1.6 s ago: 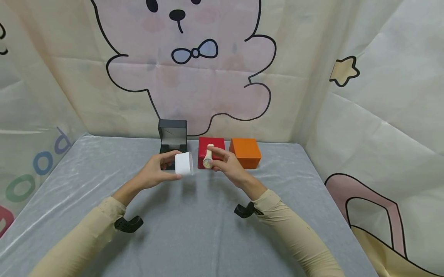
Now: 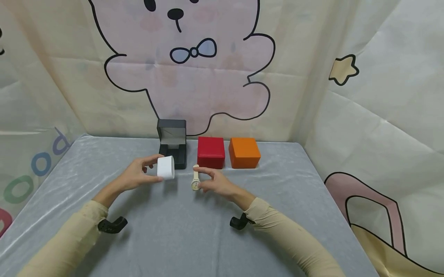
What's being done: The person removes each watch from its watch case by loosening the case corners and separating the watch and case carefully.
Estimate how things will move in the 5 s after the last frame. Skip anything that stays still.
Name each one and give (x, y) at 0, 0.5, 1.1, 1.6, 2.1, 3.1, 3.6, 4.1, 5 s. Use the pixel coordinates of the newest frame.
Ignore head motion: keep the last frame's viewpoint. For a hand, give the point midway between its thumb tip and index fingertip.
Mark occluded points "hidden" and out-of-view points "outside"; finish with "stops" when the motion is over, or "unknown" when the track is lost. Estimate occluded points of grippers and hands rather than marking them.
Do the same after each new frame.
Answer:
white watch cushion: (166, 168) (163, 164) (164, 160) (165, 159) (166, 158) (165, 157) (165, 157) (166, 156) (170, 152)
cream wristwatch with round dial: (196, 180) (191, 184) (189, 188) (186, 192) stops
left hand: (166, 169) (163, 165) (163, 159) (165, 157) (167, 157) (165, 156) (166, 156) (167, 154) (170, 151)
right hand: (197, 178) (193, 181) (190, 185) (187, 189) (186, 193) (189, 191) (188, 191) (191, 185) (201, 179)

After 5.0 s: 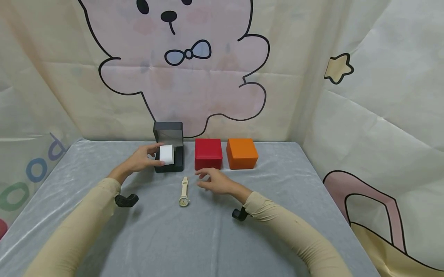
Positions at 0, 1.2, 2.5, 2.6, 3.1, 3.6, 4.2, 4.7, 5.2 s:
left hand: (167, 153) (168, 153) (168, 155) (168, 155) (169, 155) (170, 156) (170, 152) (179, 150) (188, 152)
right hand: (198, 181) (213, 178) (215, 178) (214, 177) (213, 178) (214, 178) (219, 174) (226, 170) (227, 168)

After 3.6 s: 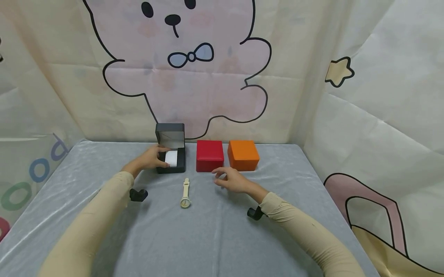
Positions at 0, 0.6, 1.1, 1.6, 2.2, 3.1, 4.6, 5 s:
left hand: (172, 157) (172, 153) (181, 151) (190, 153) (199, 154) (203, 152) stops
right hand: (215, 179) (221, 175) (228, 172) (228, 170) (227, 168) (223, 166) stops

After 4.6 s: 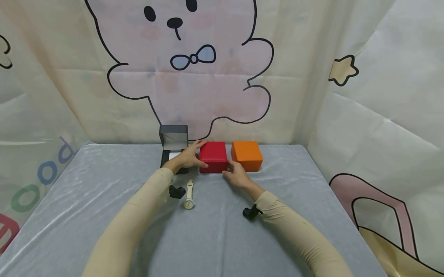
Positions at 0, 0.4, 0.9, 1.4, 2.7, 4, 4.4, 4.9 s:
left hand: (209, 153) (209, 153) (209, 153) (209, 153) (211, 150) (210, 142) (209, 140) (210, 138)

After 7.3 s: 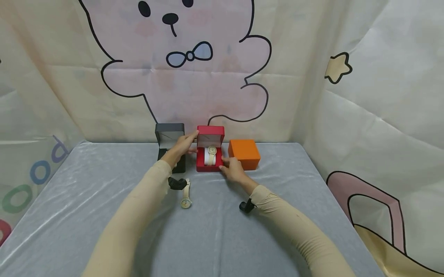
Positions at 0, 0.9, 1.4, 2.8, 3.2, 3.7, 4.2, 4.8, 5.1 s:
left hand: (199, 132) (193, 138) (194, 141) (210, 153) stops

